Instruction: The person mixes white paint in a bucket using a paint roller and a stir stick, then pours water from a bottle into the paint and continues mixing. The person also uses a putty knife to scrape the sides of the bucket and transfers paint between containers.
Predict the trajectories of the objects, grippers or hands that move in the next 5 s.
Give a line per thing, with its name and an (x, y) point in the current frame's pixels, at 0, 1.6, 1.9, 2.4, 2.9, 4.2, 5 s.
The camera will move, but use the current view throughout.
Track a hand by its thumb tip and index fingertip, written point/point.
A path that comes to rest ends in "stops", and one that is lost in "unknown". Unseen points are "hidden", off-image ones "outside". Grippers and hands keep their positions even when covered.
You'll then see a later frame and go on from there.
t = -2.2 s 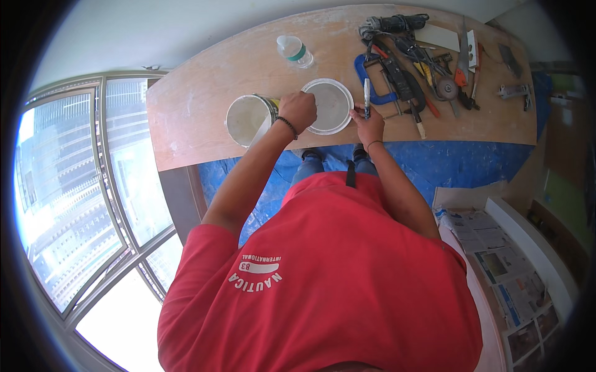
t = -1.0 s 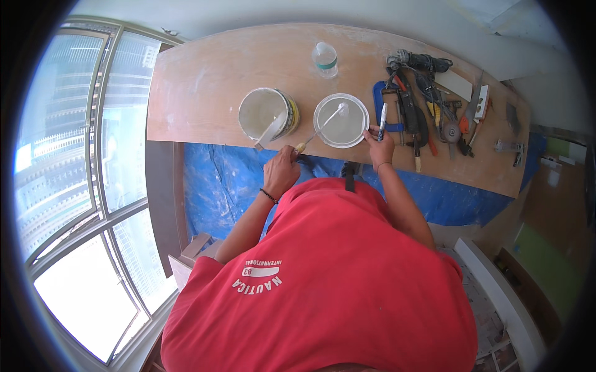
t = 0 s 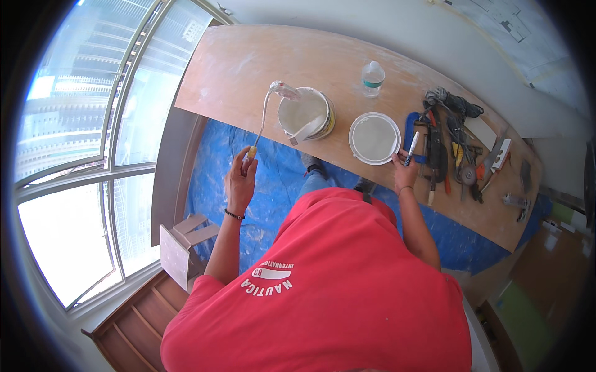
small paint roller with wire shaft: (264, 119) (257, 120) (254, 114) (247, 108) (276, 107) (264, 111) (252, 113)
left hand: (255, 161)/(247, 149) (251, 151)/(246, 143) (247, 147)/(241, 139) (241, 147)/(235, 138) (268, 140)/(261, 131) (257, 142)/(251, 136) (243, 140)/(238, 137)

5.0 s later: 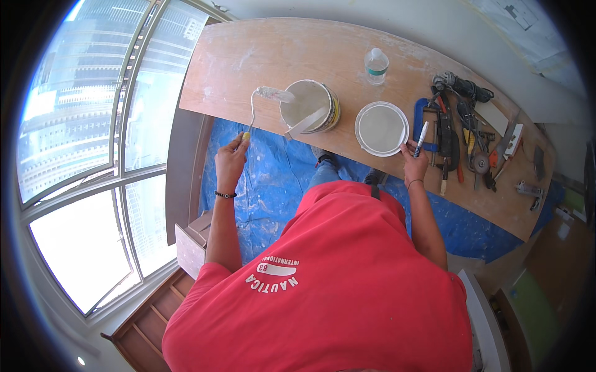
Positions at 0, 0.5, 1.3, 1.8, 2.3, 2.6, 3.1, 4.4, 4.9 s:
small paint roller with wire shaft: (253, 111) (257, 119) (255, 112) (260, 117) (267, 116) (249, 113) (261, 118) (259, 117) (236, 110)
left hand: (247, 140)/(241, 136) (249, 147)/(244, 142) (249, 137)/(243, 136) (255, 141)/(250, 139) (260, 139)/(255, 138) (244, 135)/(240, 135) (256, 139)/(251, 139) (254, 142)/(251, 142) (236, 146)/(232, 140)

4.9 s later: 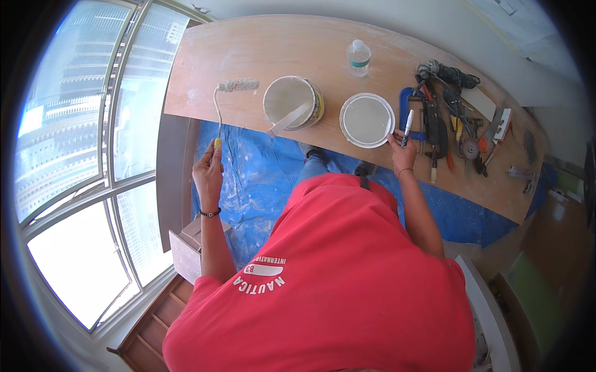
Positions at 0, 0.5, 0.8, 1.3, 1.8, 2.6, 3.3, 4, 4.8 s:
small paint roller with wire shaft: (219, 112) (352, 125) (363, 120) (353, 121) stops
small paintbrush with black and yellow handle: (407, 128) (419, 141) (416, 146) (384, 135) (367, 121) (378, 116) stops
wooden stir stick: (289, 119) (289, 119) (289, 119) (289, 119) (289, 119) (289, 97) (249, 107) stops
paint-smeared bucket of white paint with yellow label: (292, 103) (292, 103) (292, 103) (292, 103) (292, 103) (287, 103) (267, 107) (266, 102) (263, 105)
left hand: (221, 148)/(217, 141) (332, 144)/(329, 137) (357, 118)/(350, 115) (337, 128)/(339, 114) (276, 137)/(269, 126) (283, 108)/(283, 104) (239, 115)/(244, 112) (254, 108)/(253, 106) (253, 117)/(254, 112)
right hand: (389, 134)/(393, 132) (400, 143)/(405, 144) (401, 151)/(412, 151) (391, 151)/(396, 144) (372, 117)/(372, 116) (307, 114)/(320, 105) (287, 110)/(303, 107) (288, 83)/(289, 82) (288, 89)/(287, 86)

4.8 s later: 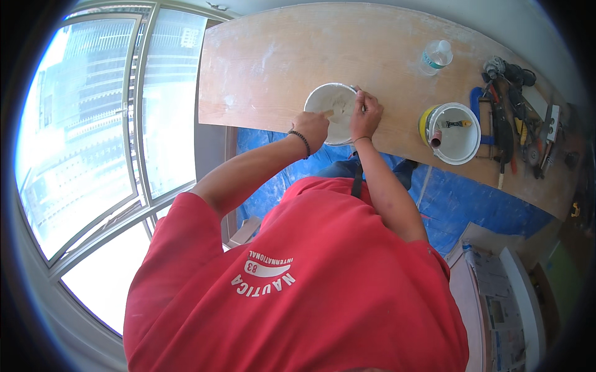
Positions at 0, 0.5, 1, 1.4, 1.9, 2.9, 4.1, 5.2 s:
wooden stir stick: (319, 117) (325, 103) (323, 124) (319, 113) (315, 126) (313, 116) (333, 105) (319, 124)
left hand: (320, 128)/(319, 121) (326, 115)/(330, 101) (319, 132)/(317, 128) (325, 120)/(327, 107) (323, 134)/(323, 127) (314, 122)/(312, 109) (323, 121)/(331, 108) (310, 127)/(320, 121)

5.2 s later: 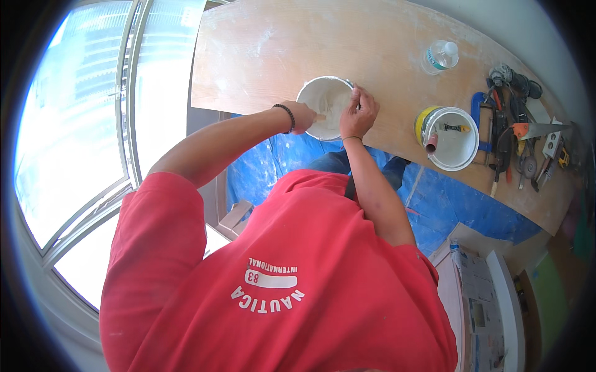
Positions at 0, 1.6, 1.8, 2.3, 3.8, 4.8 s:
wooden stir stick: (311, 116) (304, 123) (316, 98) (313, 98) (302, 99) (306, 110)
left hand: (301, 118)/(312, 112) (315, 129)/(316, 123) (328, 106)/(327, 99) (325, 106)/(326, 95) (317, 112)/(320, 103) (319, 109)/(316, 106)

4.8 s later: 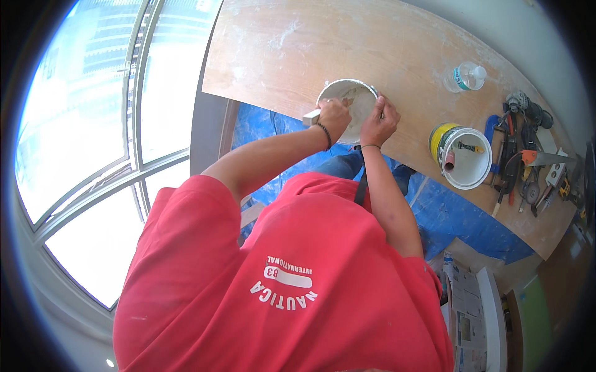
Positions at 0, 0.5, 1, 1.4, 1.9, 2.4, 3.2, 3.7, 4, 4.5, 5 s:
wooden stir stick: (328, 111) (322, 124) (339, 98) (345, 120) (328, 119) (364, 125) (453, 205) stops
paint-smeared bucket of white paint with yellow label: (348, 111) (347, 112) (350, 112) (353, 113) (348, 112) (356, 113) (388, 132) stops
clear plastic water bottle with teal label: (466, 78) (466, 78) (466, 78) (466, 78) (466, 78) (466, 78) (452, 63) (431, 172) (415, 189) (438, 145) (456, 131)
left hand: (340, 112)/(337, 107) (334, 129)/(334, 123) (342, 107)/(343, 101) (329, 126)/(325, 124) (335, 123)/(338, 114) (330, 101)/(335, 89) (463, 74)/(448, 46) (442, 198)/(442, 129) (427, 204)/(429, 168) (458, 169)/(470, 154) (472, 162)/(475, 151)
right hand: (381, 98)/(378, 93) (382, 99)/(378, 93) (380, 97)/(376, 93) (377, 96)/(374, 91) (383, 99)/(378, 93) (378, 99)/(382, 95) (441, 220)/(438, 213) (465, 194)/(463, 188) (467, 191)/(466, 184) (465, 197)/(464, 192) (464, 202)/(462, 198)

